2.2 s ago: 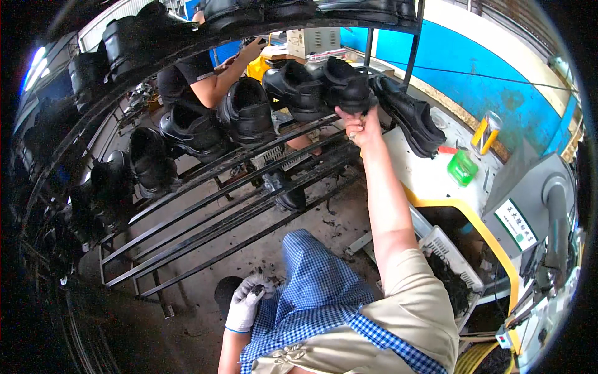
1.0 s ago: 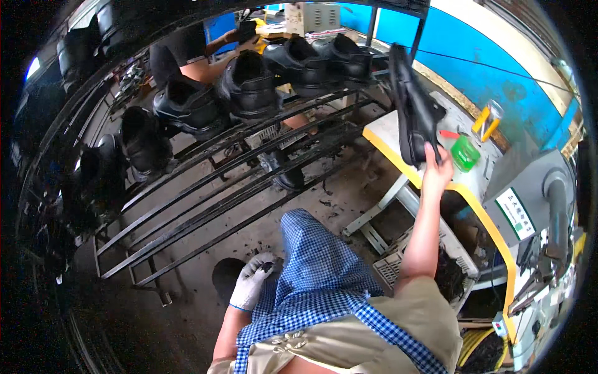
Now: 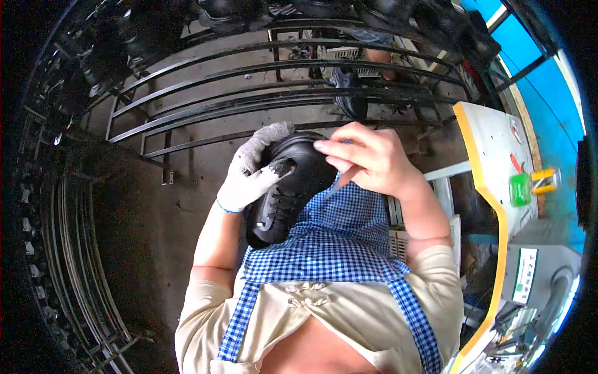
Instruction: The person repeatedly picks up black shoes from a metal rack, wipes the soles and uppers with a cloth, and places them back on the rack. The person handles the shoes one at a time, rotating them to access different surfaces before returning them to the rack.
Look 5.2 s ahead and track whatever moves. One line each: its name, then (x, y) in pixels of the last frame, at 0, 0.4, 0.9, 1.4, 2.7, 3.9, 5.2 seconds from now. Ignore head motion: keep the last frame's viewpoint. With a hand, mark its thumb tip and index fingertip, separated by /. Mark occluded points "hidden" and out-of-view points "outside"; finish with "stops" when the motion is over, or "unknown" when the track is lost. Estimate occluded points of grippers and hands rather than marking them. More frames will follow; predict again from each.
black leather shoe: (288, 187) (292, 197) (300, 199) (299, 199) (254, 157) (303, 140) (391, 120)
small trimming knife: (335, 188) (327, 196) (341, 199) hidden hidden (346, 180) hidden
left hand: (288, 167)/(285, 130) (303, 183)/(306, 151) (303, 185)/(303, 149) (305, 183)/(304, 149) (202, 126)/(213, 110) (313, 167)/(315, 146) (280, 188)/(283, 173)
right hand: (332, 159)/(324, 146) (343, 172)/(344, 166) (346, 178)/(352, 170) (348, 175)/(351, 171) (328, 190)/(330, 152) (331, 162)/(331, 142) (412, 190)/(431, 154)

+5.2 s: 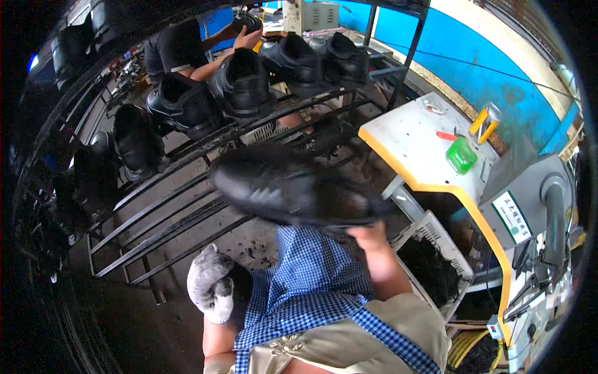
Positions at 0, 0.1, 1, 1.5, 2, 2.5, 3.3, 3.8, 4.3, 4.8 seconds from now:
black leather shoe: (294, 190) (361, 138) (371, 60) (375, 54) stops
small trimming knife: hidden hidden hidden (373, 111) (335, 144) (298, 177) hidden hidden hidden hidden
left hand: (227, 281)/(228, 269) (224, 270)/(226, 266) (229, 283)/(225, 270) (167, 277)/(163, 259) unknown
right hand: (346, 230)/(351, 190) (385, 211)/(398, 181) (372, 74)/(379, 74) (352, 97)/(353, 91) (265, 230)/(265, 224) (307, 170)/(300, 174) (290, 225)/(297, 227) (293, 223)/(301, 225) (285, 224)/(294, 225) (286, 226)/(292, 225)

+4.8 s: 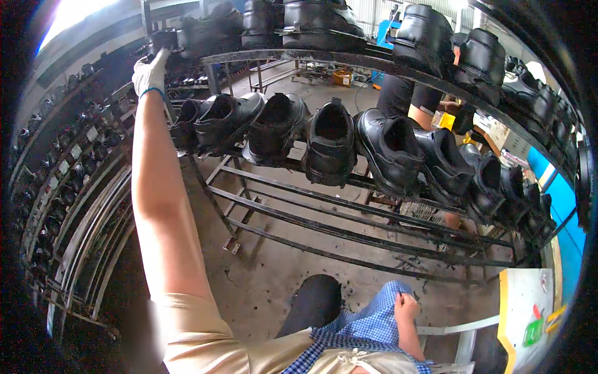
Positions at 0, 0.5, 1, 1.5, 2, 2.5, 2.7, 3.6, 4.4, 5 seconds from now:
black leather shoe: (163, 45) (180, 31) (185, 31) (164, 71) (188, 15) (215, 7) (189, 26) (199, 28) (146, 165) (342, 299)
black leather shoe: (210, 34) (210, 34) (210, 34) (229, 32) outside (282, 13) (282, 13) (255, 18) (233, 33) hidden
small trimming knife: hidden hidden hidden hidden hidden hidden hidden (248, 23) (254, 96) hidden
left hand: (166, 50)/(141, 62) (188, 45)/(165, 43) (177, 46)/(156, 44) (148, 59)/(117, 76) (167, 12)/(130, 37) (200, 7)/(174, 19) (182, 33)/(143, 53) (218, 38)/(182, 37) (112, 192)/(110, 175) (332, 279)/(331, 234)
right hand: (397, 296)/(401, 299) (396, 298)/(400, 300) (399, 299)/(402, 302) (398, 296)/(399, 300) (334, 288)/(330, 288) (347, 299)/(343, 301) (351, 305)/(347, 307) (265, 33)/(264, 4) (231, 128)/(242, 79) (352, 325)/(350, 290)

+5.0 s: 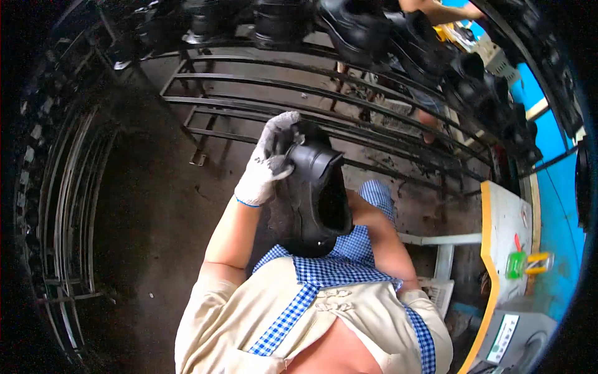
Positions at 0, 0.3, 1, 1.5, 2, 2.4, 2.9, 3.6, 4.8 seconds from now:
black leather shoe: (310, 192) (324, 180) (336, 216) (346, 220) (342, 214) (330, 226) (333, 238) (298, 177) (348, 216)
small trimming knife: hidden hidden (360, 231) (402, 219) (366, 230) (352, 238) (409, 202) (378, 215) (422, 204)
left hand: (291, 158)/(288, 110) (319, 177)/(308, 126) (339, 214)/(354, 167) (349, 220)/(363, 172) (339, 211)/(356, 169) (324, 216)/(351, 189) (336, 239)/(351, 205) (274, 144)/(272, 126) (354, 204)/(354, 176)
right hand: (326, 224)/(320, 183) (330, 224)/(334, 200) (376, 204)/(369, 195) (378, 201)/(376, 198) (374, 208)/(367, 197) (368, 222)/(374, 217) (387, 222)/(386, 233) (355, 222)/(361, 198) (388, 196)/(405, 169)

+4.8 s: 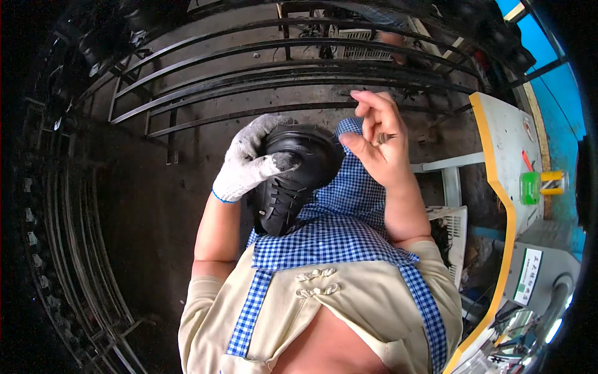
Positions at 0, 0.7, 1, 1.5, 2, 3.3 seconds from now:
black leather shoe: (294, 176) (279, 176) (278, 177) (279, 176) (237, 143) (207, 110)
small trimming knife: (386, 137) (368, 140) (362, 141) (349, 143) hidden hidden
left hand: (293, 161)/(292, 125) (279, 162)/(271, 127) (276, 163)/(267, 128) (278, 160)/(268, 127) (173, 130)/(189, 114) (236, 198)/(180, 140)
right hand: (336, 139)/(349, 98) (330, 158)/(307, 145) (326, 156)/(306, 141) (335, 149)/(314, 137) (318, 174)/(320, 129) (282, 184)/(289, 129)

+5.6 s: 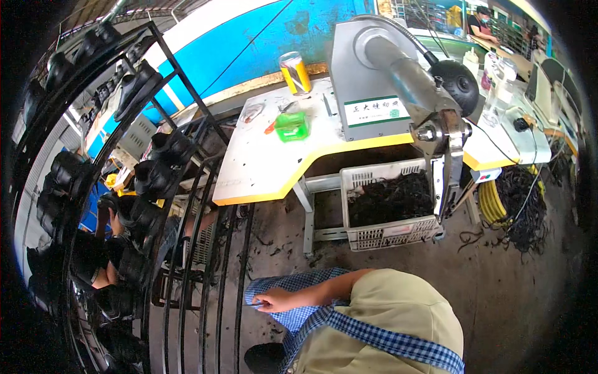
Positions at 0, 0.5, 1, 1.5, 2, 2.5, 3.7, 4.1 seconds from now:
black leather shoe: hidden hidden hidden (241, 339) (232, 342) (235, 346) (245, 367) (248, 367)
small trimming knife: (256, 304) (256, 306) hidden hidden hidden (223, 302) hidden hidden
right hand: (260, 310)/(254, 302) (260, 311)/(256, 304) (257, 320)/(252, 313) (254, 346)/(228, 315) (244, 332)/(222, 324) (234, 319)/(229, 310) (242, 326)/(229, 332) (236, 339)/(223, 349)

